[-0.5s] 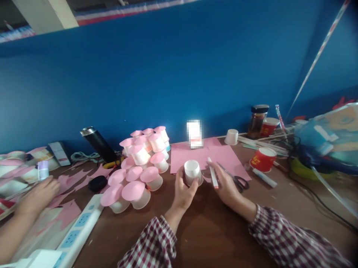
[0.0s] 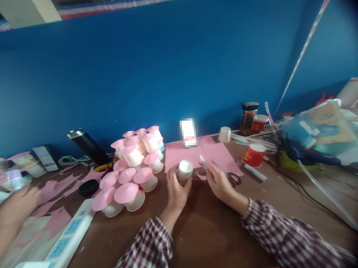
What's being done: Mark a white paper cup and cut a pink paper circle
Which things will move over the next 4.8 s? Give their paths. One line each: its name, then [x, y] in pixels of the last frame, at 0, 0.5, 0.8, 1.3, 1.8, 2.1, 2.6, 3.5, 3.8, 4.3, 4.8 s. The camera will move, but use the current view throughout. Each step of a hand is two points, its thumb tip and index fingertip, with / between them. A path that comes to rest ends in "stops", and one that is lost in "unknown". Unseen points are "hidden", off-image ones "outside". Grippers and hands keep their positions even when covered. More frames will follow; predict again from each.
white paper cup: [185, 171] [198, 180] [201, 186] [199, 186] [199, 187] [199, 187] [198, 187] [195, 183] [192, 182] stops
white marker with pink end: [205, 165] [215, 157] [216, 159] [219, 162] [219, 166] [224, 165] stops
grey-white marker with blue band: [256, 173] [256, 173] [256, 173] [256, 173] [256, 173] [253, 165] [255, 170] [218, 167] [233, 163] [226, 167] [225, 169]
left hand: [189, 176]/[181, 165] [199, 186]/[194, 170] [205, 195]/[196, 171] [203, 193]/[199, 174] [205, 195]/[197, 172] [206, 196]/[197, 173] [206, 193]/[199, 176] [203, 189]/[195, 174] [197, 182]/[192, 172] [187, 178]/[192, 171] [183, 176]/[191, 174]
right hand: [207, 170]/[200, 163] [214, 159]/[213, 155] [218, 159]/[216, 156] [220, 160]/[220, 160] [221, 159]/[221, 157] [248, 165]/[249, 163] [254, 173]/[252, 166] [214, 166]/[212, 163] [232, 158]/[229, 164] [226, 164]/[225, 165] [224, 166]/[221, 166]

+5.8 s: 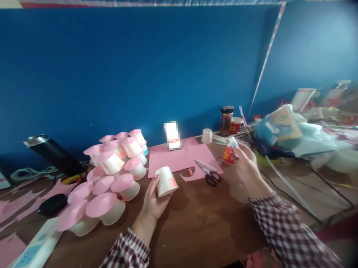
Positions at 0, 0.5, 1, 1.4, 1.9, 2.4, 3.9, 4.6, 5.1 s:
white paper cup: [166, 182] [169, 183] [176, 186] [178, 189] stops
grey-white marker with blue band: [235, 147] [225, 153] [220, 159] [224, 153] [232, 171] [233, 165] [187, 201] [189, 212] [197, 225]
left hand: [159, 175]/[162, 173] [163, 176]/[166, 176] [179, 186]/[172, 173] [182, 190]/[176, 175] [176, 187]/[173, 173] [172, 182]/[173, 173] [170, 210]/[165, 204] [181, 218]/[173, 209] [193, 228]/[185, 225]
right hand: [234, 145]/[232, 144] [225, 153]/[225, 149] [219, 161]/[219, 158] [221, 155]/[223, 152] [232, 174]/[231, 168] [231, 167]/[230, 163] [187, 210]/[185, 202] [189, 220]/[185, 209] [194, 232]/[187, 220]

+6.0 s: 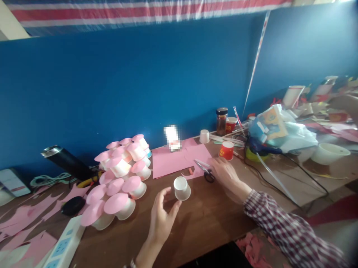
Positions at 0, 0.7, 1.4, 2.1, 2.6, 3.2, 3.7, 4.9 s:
white paper cup: [182, 188] [181, 188] [171, 169] [176, 172] [177, 171] [178, 174] [179, 177] [179, 179]
white marker with pink end: [203, 164] [199, 158] [193, 160] [187, 171] [189, 170] [187, 174] [199, 178] [196, 180]
left hand: [177, 201]/[170, 189] [188, 196]/[177, 181] [167, 172]/[172, 170] [170, 172]/[179, 169] [171, 174]/[178, 169] unknown
right hand: [212, 166]/[209, 161] [202, 160]/[200, 155] [196, 162]/[192, 161] [187, 179]/[183, 172] [189, 175]/[186, 171] [189, 186]/[188, 166] [195, 179]/[191, 178] [191, 181]/[189, 181]

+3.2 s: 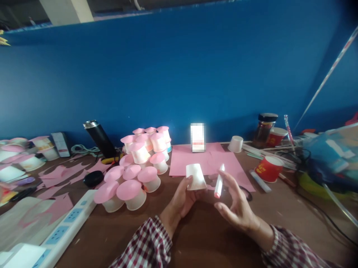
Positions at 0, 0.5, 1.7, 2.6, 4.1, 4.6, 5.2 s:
white paper cup: [201, 179] [202, 182] [203, 185] [204, 185] [207, 188] stops
white marker with pink end: [220, 182] [237, 194] [232, 195] [231, 194] [238, 189] [239, 188] [242, 186]
right hand: [216, 198]/[218, 173] [226, 193]/[222, 189] [219, 193]/[217, 191] [218, 193]/[215, 191] [224, 186]/[223, 188] [226, 185]/[224, 186] [229, 183]/[225, 184]

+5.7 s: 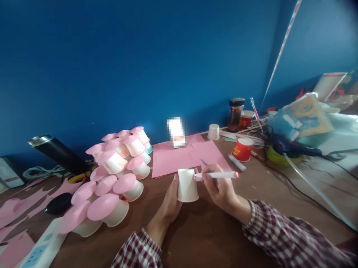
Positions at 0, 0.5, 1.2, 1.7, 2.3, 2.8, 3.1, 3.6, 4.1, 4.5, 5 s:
white marker with pink end: [217, 175] [217, 175] [215, 175] [216, 173] [216, 173] [215, 174] [215, 174] [215, 182] [212, 187] stops
right hand: [206, 174]/[203, 175] [205, 174]/[202, 175] [203, 175]/[202, 176] [204, 173]/[203, 174] [204, 174]/[203, 173] [203, 175]/[202, 175] [203, 174]/[203, 175] [201, 181]/[199, 180] [198, 185]/[196, 183] stops

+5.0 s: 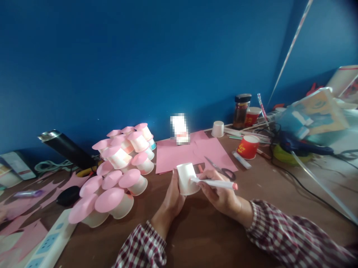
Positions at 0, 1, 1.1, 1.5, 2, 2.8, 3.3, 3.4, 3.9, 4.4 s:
white marker with pink end: [215, 183] [215, 182] [215, 181] [216, 180] [217, 178] stops

